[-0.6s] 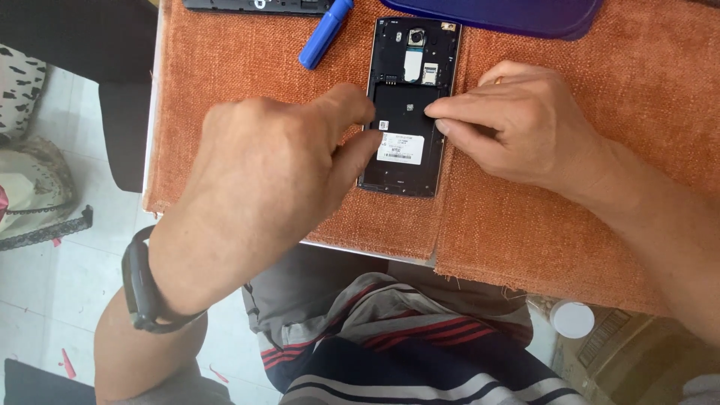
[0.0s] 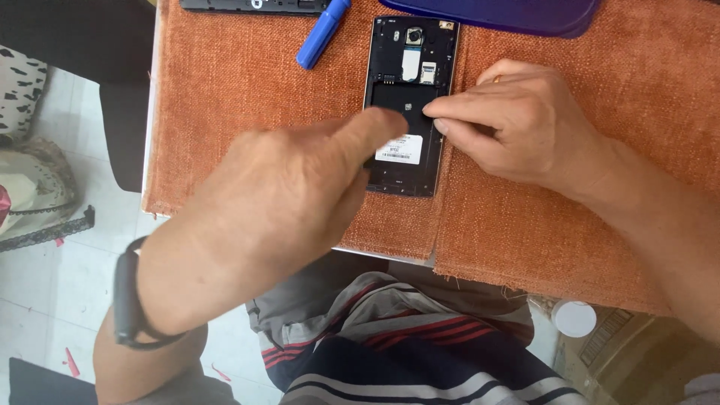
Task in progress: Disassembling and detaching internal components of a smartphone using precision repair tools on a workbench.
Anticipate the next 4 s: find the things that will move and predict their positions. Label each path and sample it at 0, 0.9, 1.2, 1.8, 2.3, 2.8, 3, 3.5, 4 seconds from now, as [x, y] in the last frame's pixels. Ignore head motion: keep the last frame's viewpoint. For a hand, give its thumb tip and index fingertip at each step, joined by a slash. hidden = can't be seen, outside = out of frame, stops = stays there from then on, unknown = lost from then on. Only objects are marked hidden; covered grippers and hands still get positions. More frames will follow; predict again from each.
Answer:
small precision screwdriver: hidden [233, 203] [347, 145] [337, 146] hidden hidden hidden hidden hidden
left hand: [349, 163]/[385, 123] [394, 126]/[372, 113] [342, 144]/[365, 128] [360, 125]/[354, 100] [353, 132]/[353, 127] [357, 127]/[358, 120] [340, 141]/[367, 133] [366, 150]/[379, 128] [368, 147]/[382, 106]

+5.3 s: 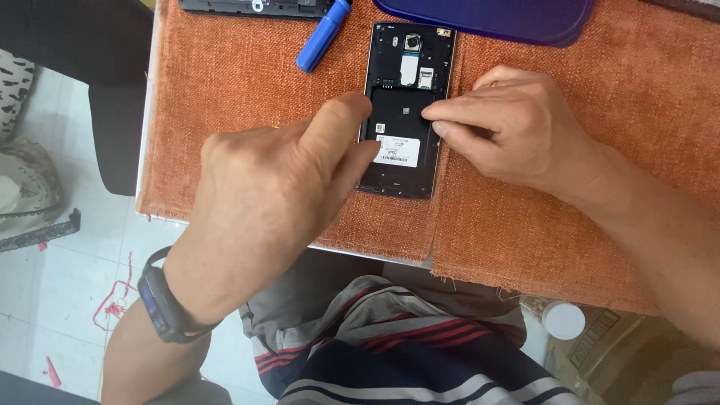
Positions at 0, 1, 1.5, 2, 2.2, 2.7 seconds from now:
left hand: [369, 139]/[361, 113] [374, 136]/[372, 126] [371, 144]/[391, 119] [340, 143]/[380, 130] [370, 150]/[371, 117] [375, 137]/[368, 125]

